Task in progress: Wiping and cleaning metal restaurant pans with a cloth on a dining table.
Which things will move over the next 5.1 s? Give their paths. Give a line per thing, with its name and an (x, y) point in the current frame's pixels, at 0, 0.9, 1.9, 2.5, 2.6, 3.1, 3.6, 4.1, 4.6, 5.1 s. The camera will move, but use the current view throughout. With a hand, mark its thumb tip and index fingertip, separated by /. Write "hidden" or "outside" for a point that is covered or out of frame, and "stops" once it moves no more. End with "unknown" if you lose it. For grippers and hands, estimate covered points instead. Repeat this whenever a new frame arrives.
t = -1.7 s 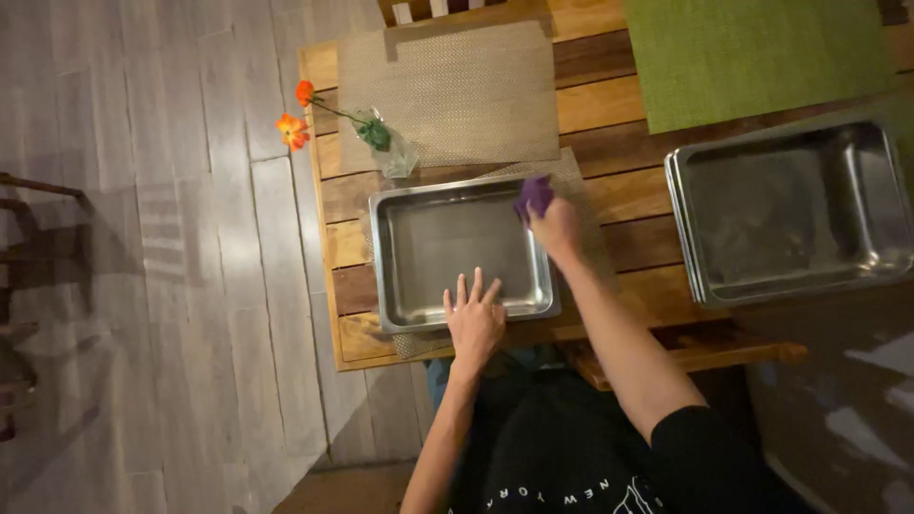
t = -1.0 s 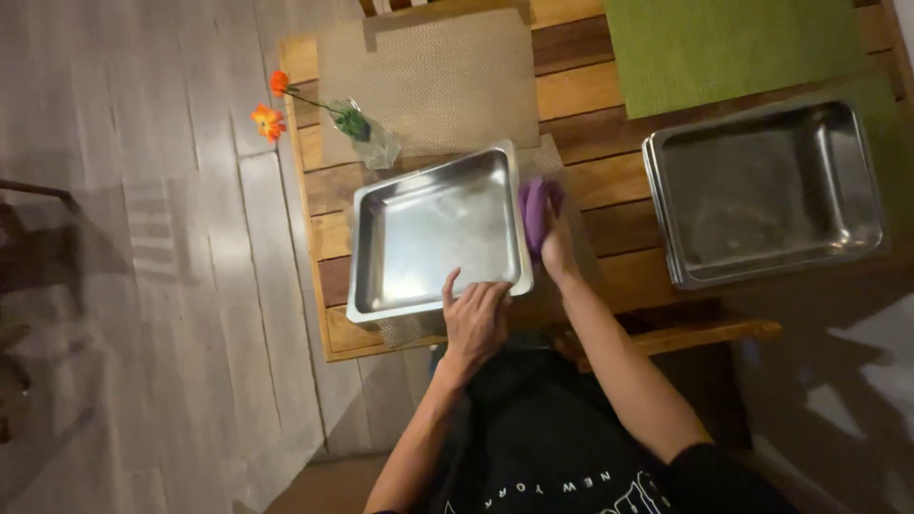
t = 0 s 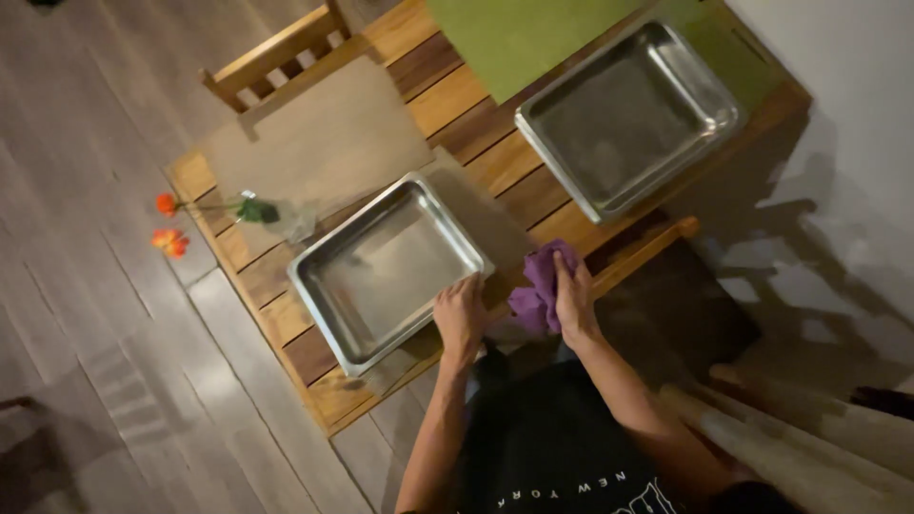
purple cloth: (543, 286) (645, 172) (652, 178) (724, 135) (730, 135) (680, 130) (621, 165) (686, 128) (697, 172) (573, 202)
rectangular steel pan: (628, 119) (638, 106) (648, 100) (646, 107) (655, 99) (685, 90) (693, 96) (733, 65) (621, 88) (533, 175)
stack of steel pans: hidden hidden hidden hidden hidden (665, 111) (679, 112) (610, 136) (679, 93) (679, 93)
left hand: (500, 297)/(479, 275) (591, 195)/(564, 179) (596, 190)/(573, 169) (596, 190)/(568, 161) (602, 176)/(577, 150) (594, 176)/(580, 162) (613, 182)/(603, 189) (619, 178)/(585, 159) (606, 196)/(573, 160) (595, 267)/(516, 201)
right hand: (561, 255)/(555, 246) (667, 160)/(675, 151) (675, 163)/(672, 157) (742, 119)/(756, 102) (749, 113)/(766, 94) (674, 137)/(679, 121) (615, 173)/(627, 167) (675, 137)/(693, 133) (670, 166)/(679, 165) (549, 203)/(544, 207)

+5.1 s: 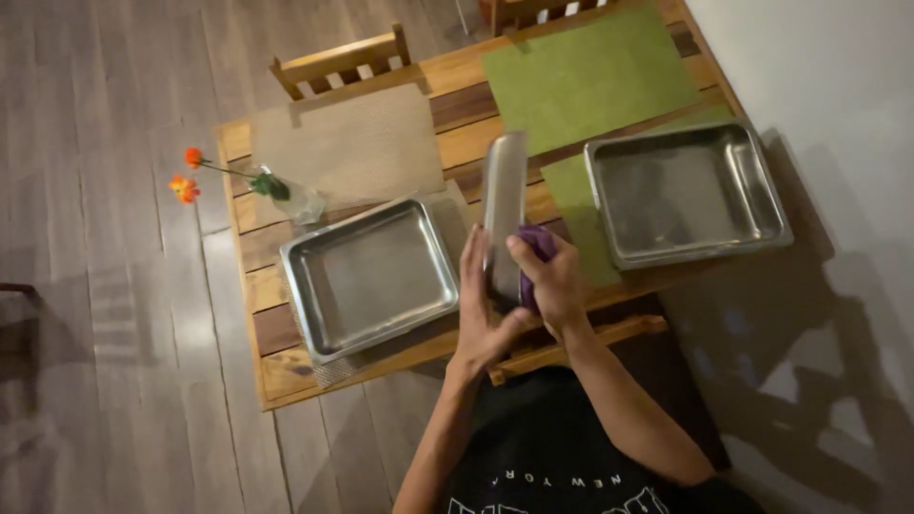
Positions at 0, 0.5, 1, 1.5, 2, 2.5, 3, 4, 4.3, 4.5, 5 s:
purple cloth: (536, 250) (591, 233) (555, 165) (486, 209) (526, 184) (515, 180) (482, 174) (450, 254) (456, 225) (490, 206) (448, 260)
rectangular steel pan: (504, 214) (487, 204) (518, 231) (537, 200) (518, 229) (498, 236) (491, 234) (501, 251) (512, 243) stops
left hand: (531, 312)/(481, 232) (506, 298)/(497, 241) (493, 283)/(517, 258) (484, 262)/(432, 228) (483, 264)/(465, 237) (473, 278)/(483, 259) (480, 276)/(462, 249) (436, 296)/(421, 270) (453, 292)/(436, 261) (456, 289)/(440, 256) (444, 296)/(440, 265)
right hand: (512, 243)/(511, 247) (636, 201)/(615, 214) (523, 206)/(532, 199) (467, 241)/(473, 224) (508, 226)/(507, 221) (512, 212)/(517, 203) (477, 231)/(472, 210) (459, 274)/(463, 262) (460, 274)/(449, 248) (485, 238)/(481, 210) (461, 268)/(456, 251)

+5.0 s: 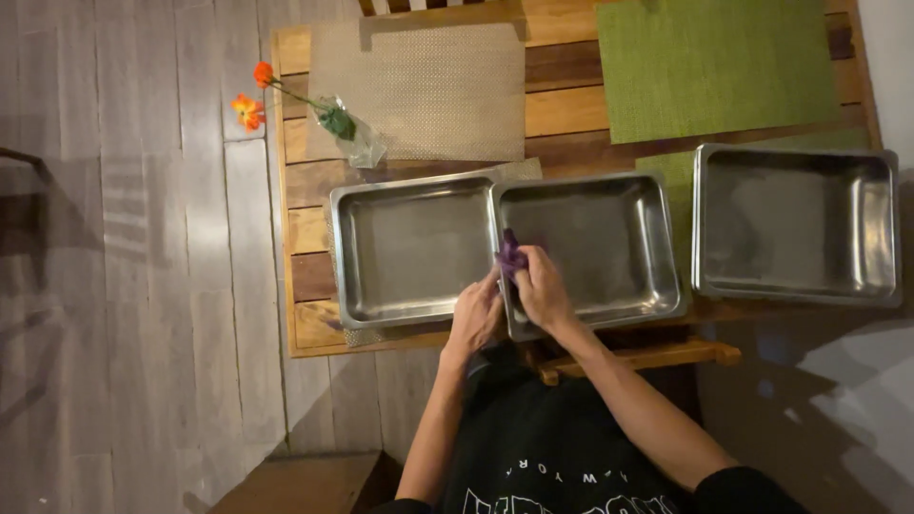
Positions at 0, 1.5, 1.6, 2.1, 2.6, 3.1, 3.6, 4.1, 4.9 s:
purple cloth: (510, 257) (537, 249) (567, 231) (516, 241) (559, 225) (591, 188) (554, 196) (559, 209) (400, 286)
shiny steel pan: (418, 250) (368, 241) stops
rectangular steel pan: (587, 254) (588, 256) (588, 257) (588, 242) (595, 233) (582, 208) (580, 211) (528, 221) (477, 278)
left hand: (500, 296)/(500, 260) (501, 271)/(497, 230) (500, 270)/(495, 232) (502, 264)/(494, 234) (510, 255)/(495, 230) (503, 239)/(491, 224) (510, 239)/(501, 228) (458, 285)/(454, 276) (404, 336)/(404, 325)
right hand: (523, 268)/(520, 248) (535, 289)/(536, 270) (567, 266)/(565, 252) (526, 283)/(519, 255) (563, 236)/(575, 202) (582, 201)/(602, 172) (568, 203)/(566, 183) (571, 202)/(578, 183) (425, 318)/(410, 302)

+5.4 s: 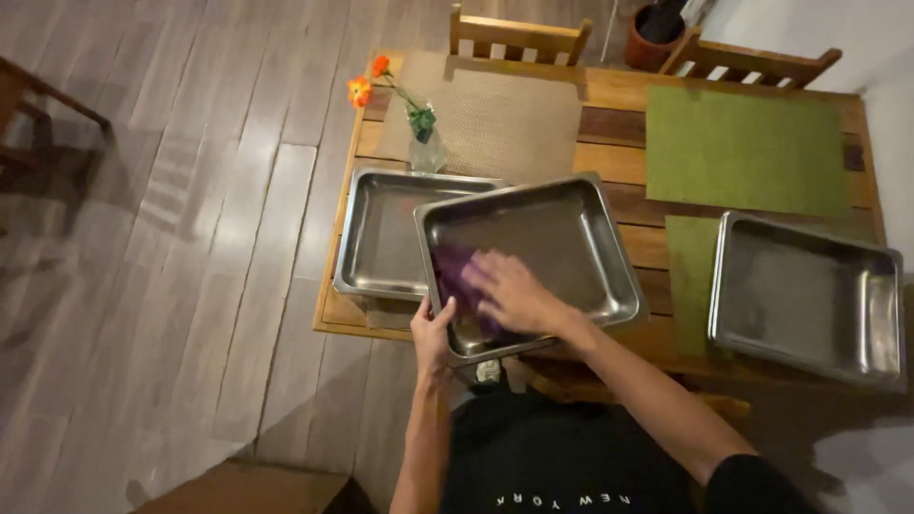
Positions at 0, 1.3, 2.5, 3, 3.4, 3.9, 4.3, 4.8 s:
purple cloth: (464, 281) (509, 232) (497, 297) (500, 251) (574, 220) (538, 289) (522, 318) (564, 288)
rectangular steel pan: (528, 267) (558, 262) (532, 245) (559, 265) (545, 257) (549, 233) (572, 224) (532, 239)
left hand: (452, 298)/(443, 283) (501, 289)/(473, 253) (477, 283)/(449, 253) (497, 290)/(472, 256) (492, 290)/(463, 251) (507, 269)/(480, 232) (532, 260)/(504, 225) (482, 263)/(456, 239)
right hand: (485, 297)/(477, 265) (508, 255)/(504, 214) (525, 315)/(526, 295) (507, 291)/(500, 263) (570, 249)/(586, 215) (559, 294)/(553, 275) (515, 310)/(500, 297) (577, 302)/(589, 298)

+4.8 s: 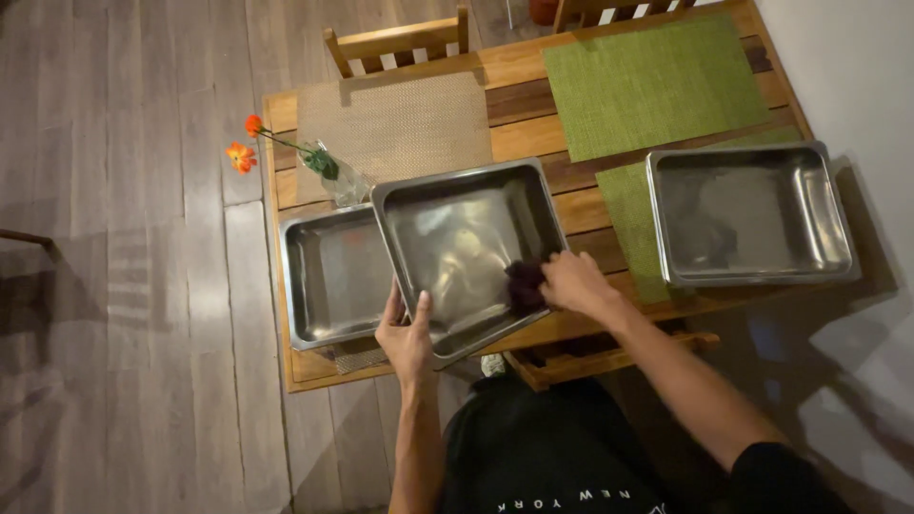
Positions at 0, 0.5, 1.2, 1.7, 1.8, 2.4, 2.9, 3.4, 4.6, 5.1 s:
purple cloth: (526, 284) (495, 221) (568, 188) (561, 176) (609, 143) (587, 174) (651, 129) (648, 141) (539, 208) (481, 245)
rectangular steel pan: (471, 254) (512, 273) (517, 242) (579, 214) (597, 206) (614, 177) (620, 185) (609, 193) (519, 242) (547, 242)
left hand: (428, 296)/(398, 277) (438, 306)/(425, 292) (488, 292)/(452, 250) (571, 255)/(542, 199) (570, 270)/(567, 200) (582, 237)/(551, 157) (610, 235)/(607, 227) (584, 235)/(575, 227) (451, 277)/(449, 231) (466, 270)/(462, 245)
right hand: (541, 295)/(553, 287) (515, 214)/(510, 206) (560, 198)/(560, 178) (574, 208)/(582, 198) (627, 167)/(632, 163) (617, 184)/(619, 185) (697, 119)/(686, 132) (695, 127)/(680, 145) (561, 215)/(563, 215) (504, 277)/(502, 263)

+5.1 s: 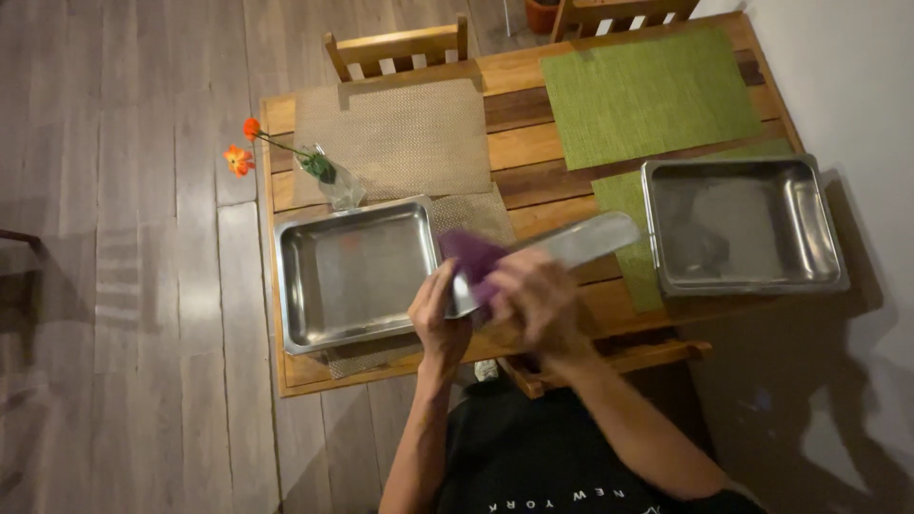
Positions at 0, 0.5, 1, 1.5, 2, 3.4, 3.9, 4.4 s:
purple cloth: (474, 260) (503, 245) (599, 202) (652, 188) (613, 202) (588, 202) (464, 221) (618, 198)
rectangular steel pan: (540, 257) (542, 248) (506, 270) (525, 264) (556, 256) (551, 252) (573, 247) (548, 254)
left hand: (458, 283)/(455, 259) (462, 292)/(473, 245) (413, 304)/(419, 284) (404, 298)/(402, 275) (485, 294)/(472, 255) (480, 270)/(476, 223) (486, 251)/(486, 247) (473, 263)/(482, 221)
right hand: (496, 293)/(495, 278) (527, 262)/(527, 259) (615, 213)/(610, 212) (701, 210)/(670, 229) (647, 199)/(649, 223) (616, 202)/(609, 205) (471, 264)/(469, 235) (620, 232)/(633, 207)

